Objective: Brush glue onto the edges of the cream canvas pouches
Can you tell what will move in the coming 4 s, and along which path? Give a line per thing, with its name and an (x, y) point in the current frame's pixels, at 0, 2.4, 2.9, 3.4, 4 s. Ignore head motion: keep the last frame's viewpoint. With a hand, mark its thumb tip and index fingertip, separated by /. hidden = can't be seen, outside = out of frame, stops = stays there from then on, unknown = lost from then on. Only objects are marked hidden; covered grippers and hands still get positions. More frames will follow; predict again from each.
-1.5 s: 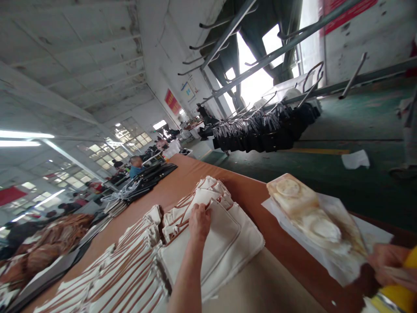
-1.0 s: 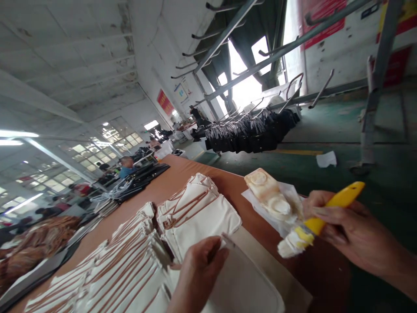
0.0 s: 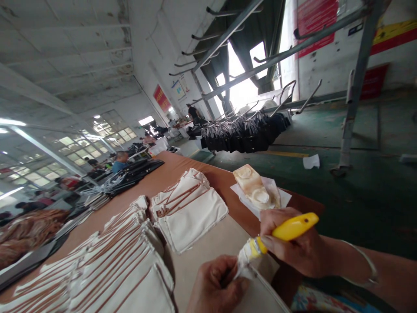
yellow-handled glue brush: (274, 238) (274, 185) (281, 194) (285, 193) (265, 211)
cream canvas pouch with brown trim: (255, 297) (220, 263) (222, 263) (229, 268) (253, 277)
right hand: (269, 243)/(277, 252) (269, 187)/(271, 190) (273, 193)/(275, 197) (276, 193)/(279, 197) (256, 209)/(264, 217)

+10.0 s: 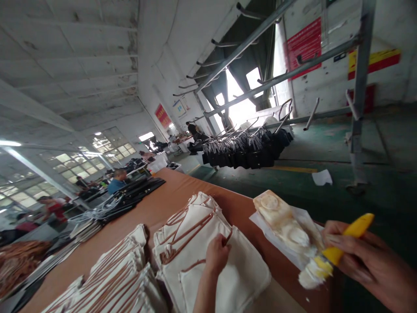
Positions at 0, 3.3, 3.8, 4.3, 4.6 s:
yellow-handled glue brush: (338, 250) (314, 227) (314, 233) (329, 242) (334, 261)
cream canvas pouch with brown trim: (229, 274) outside outside outside outside
left hand: (229, 247)/(229, 244) outside (223, 311)/outside (229, 297)/(225, 302) (230, 298)/(233, 310)
right hand: (327, 234)/(340, 254) (307, 229)/(312, 234) (311, 232)/(312, 237) (323, 241)/(319, 241) (333, 266)/(323, 265)

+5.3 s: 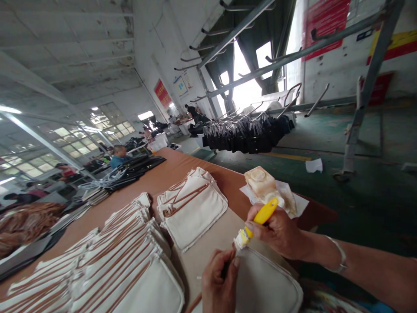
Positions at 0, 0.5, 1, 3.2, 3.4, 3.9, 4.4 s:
yellow-handled glue brush: (255, 223) (266, 214) (269, 228) hidden (288, 198) (290, 216) (287, 218)
cream canvas pouch with brown trim: (261, 285) (265, 285) (272, 293) hidden hidden hidden hidden
cream canvas pouch with brown trim: (196, 215) (196, 215) (196, 215) (198, 209) (226, 233) (262, 277) (266, 280)
left hand: (238, 260)/(239, 258) (245, 267)/(246, 264) (254, 282)/(255, 280) (214, 194)/(213, 196) (230, 214)/(227, 218) (263, 260)/(259, 261) (270, 270)/(268, 268)
right hand: (249, 222)/(252, 227) (256, 215)/(259, 220) (259, 217)/(266, 224) unknown

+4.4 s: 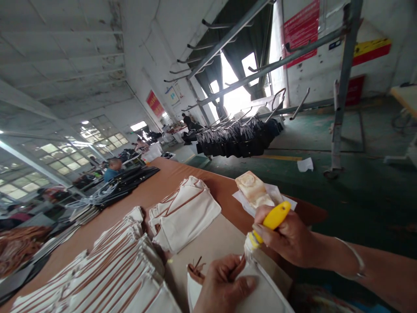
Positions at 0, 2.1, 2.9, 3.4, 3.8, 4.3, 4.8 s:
yellow-handled glue brush: (267, 226) (272, 195) (282, 197) (286, 224) (272, 220) (253, 214) (243, 220)
cream canvas pouch with brown trim: (254, 291) (225, 286) (229, 287) (232, 285) (231, 284) (240, 283) (254, 292)
left hand: (255, 281)/(257, 278) (188, 280)/(185, 295) (207, 272)/(205, 271) (209, 273)/(212, 270) (215, 245)/(213, 256) (224, 255)/(225, 257) (239, 268)/(240, 277)
right hand: (258, 228)/(264, 236) (268, 196)/(269, 198) (278, 198)/(277, 200) (286, 220)/(284, 216) unknown

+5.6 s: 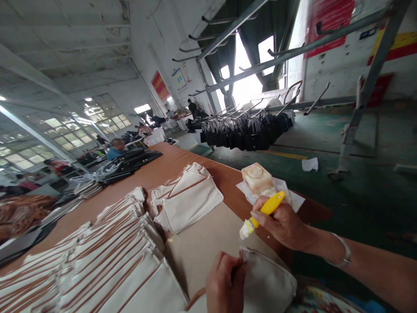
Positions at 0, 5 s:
yellow-handled glue brush: (262, 214) outside
stack of cream canvas pouches: (188, 198) (222, 252)
left hand: (241, 262)/(241, 270) (182, 262)/(178, 264)
right hand: (254, 214)/(256, 222) outside

